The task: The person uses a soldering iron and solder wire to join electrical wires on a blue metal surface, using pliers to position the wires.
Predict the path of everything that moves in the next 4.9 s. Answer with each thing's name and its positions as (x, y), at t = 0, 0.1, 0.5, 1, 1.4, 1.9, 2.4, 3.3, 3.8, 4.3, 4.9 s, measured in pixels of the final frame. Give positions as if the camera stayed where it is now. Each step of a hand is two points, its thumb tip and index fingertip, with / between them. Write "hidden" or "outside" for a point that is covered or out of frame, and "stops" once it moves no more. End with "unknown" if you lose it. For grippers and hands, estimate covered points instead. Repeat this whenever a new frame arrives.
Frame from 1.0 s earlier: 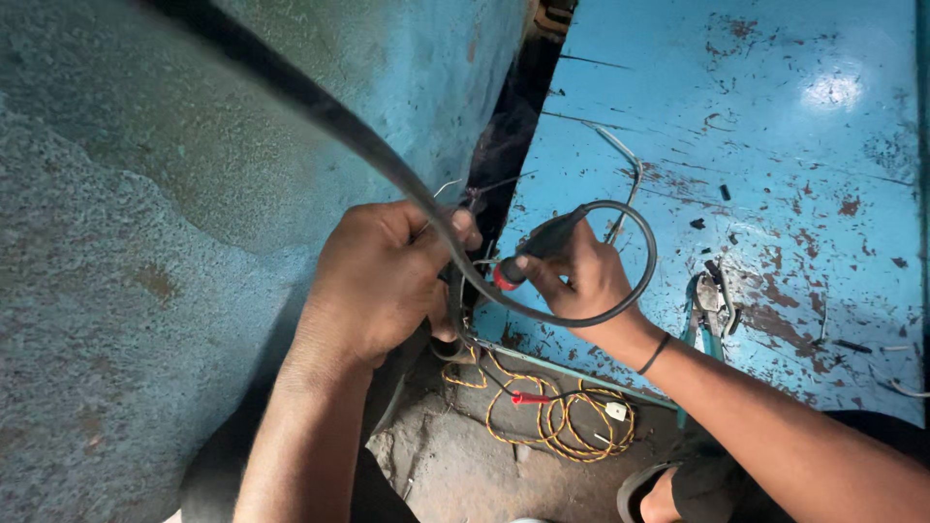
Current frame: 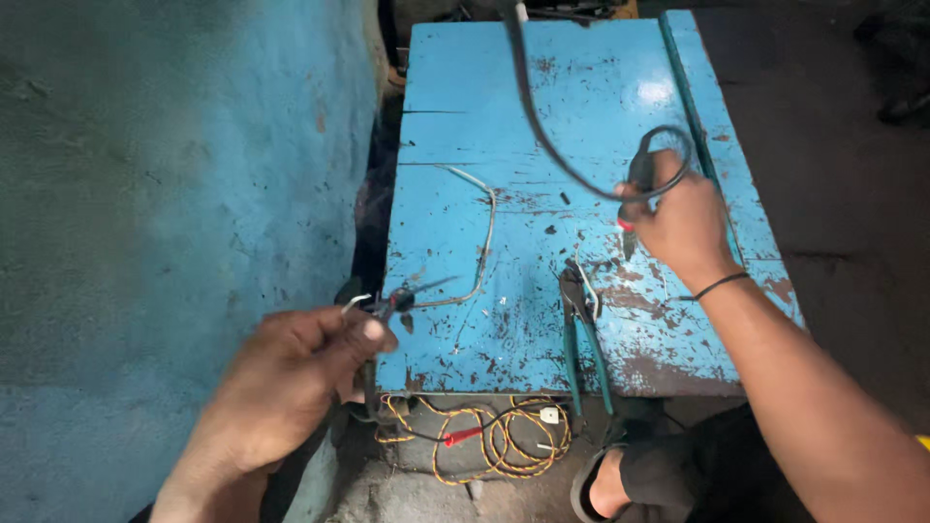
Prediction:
black and red soldering iron: (634, 200) (625, 195) (553, 238) (538, 259) (539, 285) (542, 273) stops
black round connector with wires: (400, 301) (412, 310) (489, 358) (501, 364) (504, 364) (459, 337) (442, 317) (512, 384) (531, 361) (531, 356) (528, 349)
short bent solder wire: (355, 301) (370, 310) (455, 358) (472, 369) (456, 368) (417, 336) (410, 321) (441, 362) (438, 363) (440, 360) (450, 333)
thin dark metal tool: (433, 285) (444, 295) (528, 354) (538, 368) (540, 377) (555, 332) (527, 337) hidden hidden hidden hidden
left hand: (379, 329)/(390, 353) (395, 341)/(399, 362) (470, 391)/(460, 408) (482, 401)/(480, 422) (463, 401)/(465, 407) (432, 373)/(427, 392) (418, 351)/(423, 365) (455, 402)/(462, 411) (445, 419)/(456, 400) (445, 412)/(454, 393) (479, 374)/(463, 352)
right hand: (622, 190)/(648, 180) (607, 204)/(633, 190) (536, 252)/(544, 228) (528, 271)/(530, 245) (549, 302)/(532, 287) (536, 356)/(566, 365) (543, 350)/(564, 345) (526, 428)/(494, 376) (544, 394)/(521, 342) (535, 381)/(523, 337) (533, 369)/(519, 330)

